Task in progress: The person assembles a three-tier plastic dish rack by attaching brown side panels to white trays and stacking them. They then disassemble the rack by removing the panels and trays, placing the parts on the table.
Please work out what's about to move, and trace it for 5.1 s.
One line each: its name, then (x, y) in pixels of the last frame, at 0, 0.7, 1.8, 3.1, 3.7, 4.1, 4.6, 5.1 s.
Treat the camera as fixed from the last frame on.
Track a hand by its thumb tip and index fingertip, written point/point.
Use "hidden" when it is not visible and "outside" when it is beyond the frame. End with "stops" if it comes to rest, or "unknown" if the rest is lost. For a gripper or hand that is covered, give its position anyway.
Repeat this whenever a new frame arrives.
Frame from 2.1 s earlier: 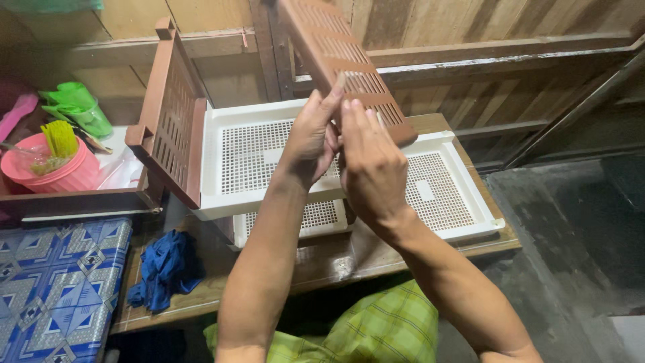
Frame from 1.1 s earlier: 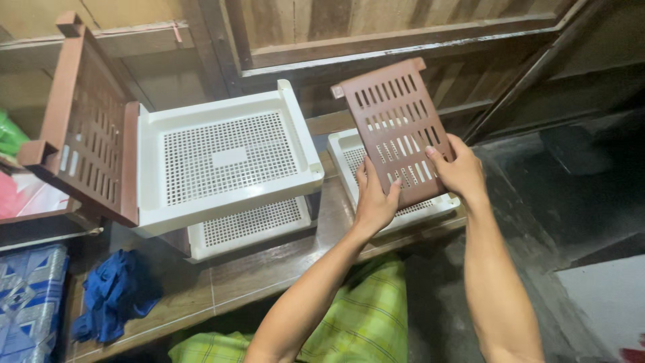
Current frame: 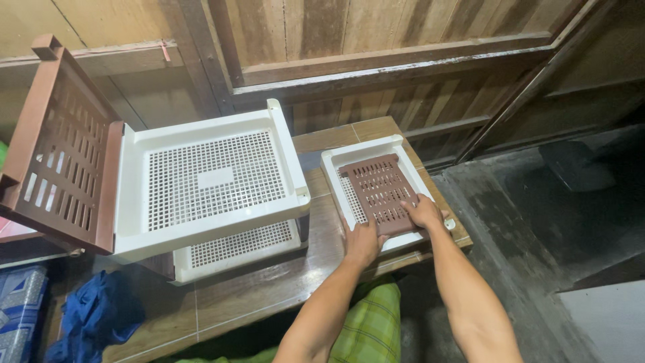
brown slotted side panel: (383, 195) (374, 200) (341, 222) stops
brown slotted side panel: (66, 156) (66, 156) (66, 156) (68, 145) (29, 122) (91, 133) (275, 137) (377, 165)
left hand: (387, 238)/(371, 220) (383, 261)/(374, 251) (328, 262)/(301, 211) (130, 231)/(109, 218) (119, 228)/(95, 210) (81, 208)/(84, 179) (274, 206)/(244, 176) (380, 223)/(351, 194)
right hand: (402, 205)/(416, 198) (395, 217)/(406, 205) (373, 156)/(378, 142) (70, 234)/(55, 206) (56, 232)/(36, 200) (147, 214)/(148, 185) (327, 178)/(332, 156) (409, 184)/(420, 174)

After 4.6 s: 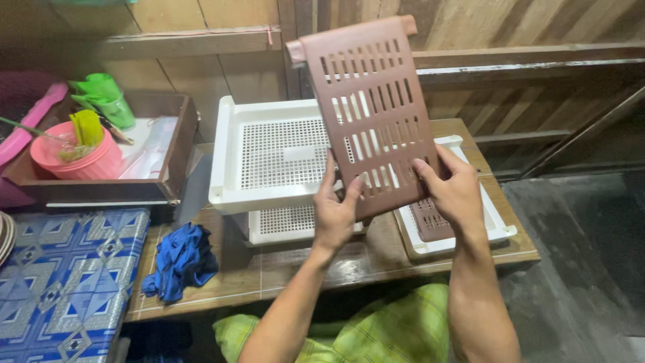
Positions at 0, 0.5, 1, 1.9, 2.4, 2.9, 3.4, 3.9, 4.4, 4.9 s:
brown slotted side panel: (370, 119) (457, 161) (442, 190) (437, 190) (438, 191) (438, 193) (427, 190) stops
white rack base tray with brown side panels: (287, 221) (287, 221) (287, 221) (287, 221) (287, 221) (287, 221) (287, 221) (299, 220) stops
left hand: (362, 183)/(333, 153) (451, 219)/(424, 187) (449, 258)/(422, 207) (419, 254)/(421, 227) (420, 255)/(420, 233) (421, 257)/(419, 230) (405, 241)/(395, 215) (215, 184)/(177, 176) (224, 189)/(221, 175) (251, 191)/(203, 208)
right hand: (417, 164)/(423, 144) (486, 185)/(498, 177) (460, 205)/(474, 200) (450, 222)/(466, 205) (449, 221)/(466, 206) (448, 222)/(466, 208) (433, 187)/(449, 173) (360, 165)/(381, 144) (370, 169)/(381, 144) (382, 136)/(393, 125)

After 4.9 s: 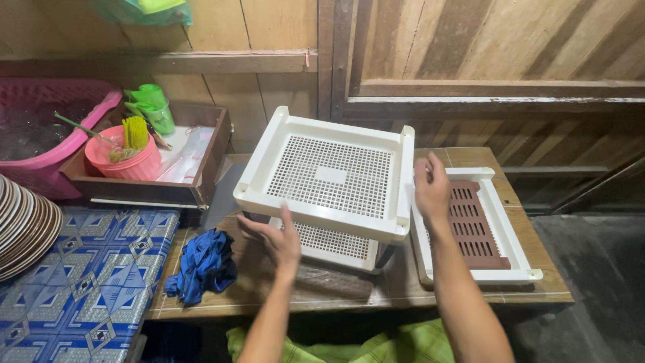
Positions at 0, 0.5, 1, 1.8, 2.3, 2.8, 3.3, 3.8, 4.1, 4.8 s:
white perforated tray: (331, 175) (332, 175) (335, 182) (341, 178) (343, 177) (344, 179) (348, 180) (347, 181) (344, 181) (339, 184)
white rack base tray with brown side panels: (331, 243) (310, 240) (350, 263) (351, 264) (346, 260) (345, 260) (328, 261) (310, 254) (302, 252) (309, 259)
left hand: (285, 207)/(239, 218) (347, 207)/(286, 209) (299, 201)/(273, 170) (287, 232)/(281, 206) (283, 224)/(284, 202) (277, 223)/(279, 201) (251, 195)/(248, 184) (411, 262)/(391, 243) (391, 262)/(378, 250) (358, 266)/(296, 241)
right hand: (418, 165)/(429, 154) (403, 145)/(410, 135) (414, 193)/(426, 188) (420, 217)/(418, 204) (414, 221)/(414, 206) (412, 225)/(410, 208) (405, 247)/(412, 230) (403, 163)/(408, 163) (401, 168)/(404, 168) (414, 160)/(422, 156)

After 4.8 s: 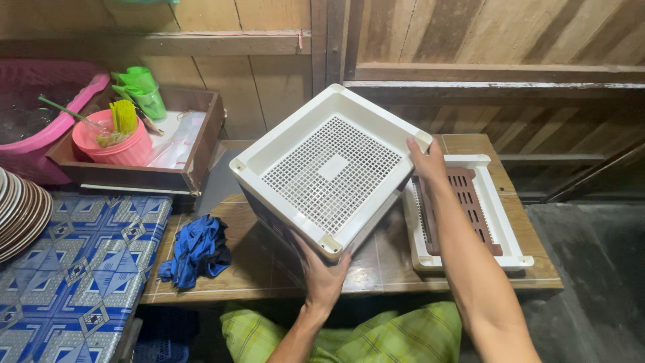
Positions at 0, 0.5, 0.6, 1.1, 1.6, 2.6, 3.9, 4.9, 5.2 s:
white rack base tray with brown side panels: (302, 244) (344, 227) (342, 227) (331, 227) (333, 230) (321, 230) stops
left hand: (352, 251)/(288, 226) (306, 237)/(264, 191) (296, 235)/(258, 185) (271, 222)/(253, 173) (271, 220)/(255, 172) (444, 214)/(405, 170) (442, 210)/(409, 165) (263, 212)/(255, 202) (262, 214)/(254, 207)
right hand: (410, 141)/(418, 137) (422, 165)/(426, 160) (422, 173)/(429, 170) (408, 199)/(423, 193) (407, 207)/(418, 188) (415, 212)/(404, 217) (412, 216)/(416, 208) (235, 176)/(271, 150) (234, 173)/(267, 150)

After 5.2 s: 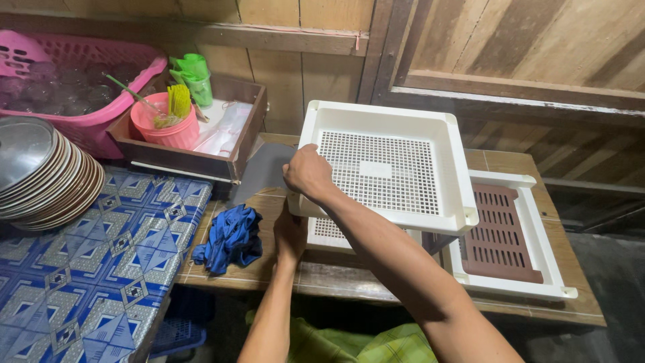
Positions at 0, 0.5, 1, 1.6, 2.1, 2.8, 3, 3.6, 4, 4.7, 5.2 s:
white perforated tray: (376, 169) (380, 167) (376, 170) (376, 170) (382, 168) (383, 168) (383, 168) (384, 168) (387, 161) (403, 123) (433, 151)
left hand: (305, 209)/(297, 201) (290, 168)/(275, 149) (326, 124)/(315, 124) (320, 120)/(313, 122) (327, 137)/(309, 141) (326, 138)/(318, 136) (325, 146)/(314, 144) (317, 172)/(311, 167) (317, 151)/(311, 149) (368, 170)/(337, 144) (378, 166)/(356, 141)
right hand: (286, 165)/(319, 147) (435, 114)/(465, 110) (441, 131)/(448, 138) (446, 125)/(456, 130) (444, 135)/(452, 142) (453, 143)/(461, 142) (451, 142)/(462, 142) (453, 164)/(456, 160) (462, 162)/(462, 159) (462, 185)/(487, 182) (508, 187)/(537, 162)

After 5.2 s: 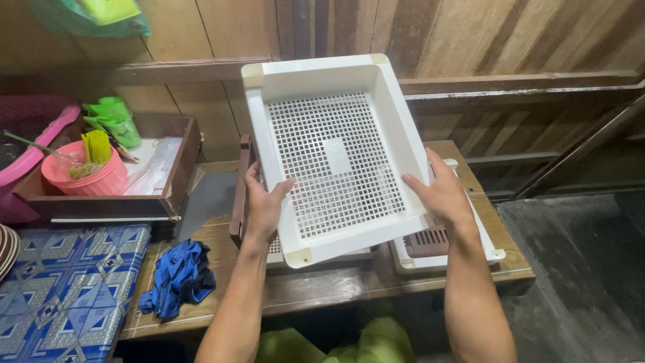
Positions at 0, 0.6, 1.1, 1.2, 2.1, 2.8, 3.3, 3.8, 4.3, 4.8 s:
white perforated tray: (337, 157) (461, 172) (438, 205) (433, 208) (428, 213) stops
white rack base tray with brown side panels: (274, 249) (274, 249) (274, 249) (274, 249) (274, 249) (274, 249) (274, 249) (311, 227) stops
left hand: (290, 180)/(268, 161) (443, 251)/(390, 199) (438, 264)/(390, 226) (432, 263)/(387, 229) (411, 264)/(385, 247) (412, 263)/(384, 248) (370, 270)/(360, 258) (349, 268)/(339, 253) (320, 255)/(283, 280) (301, 254)/(263, 259)
right hand: (406, 176)/(426, 149) (545, 204)/(554, 182) (501, 225)/(507, 210) (492, 226)/(498, 211) (490, 244)/(503, 246) (490, 244)/(500, 243) (450, 231)/(467, 219) (374, 230)/(386, 210) (381, 214)/(386, 203) (370, 239)/(377, 220)

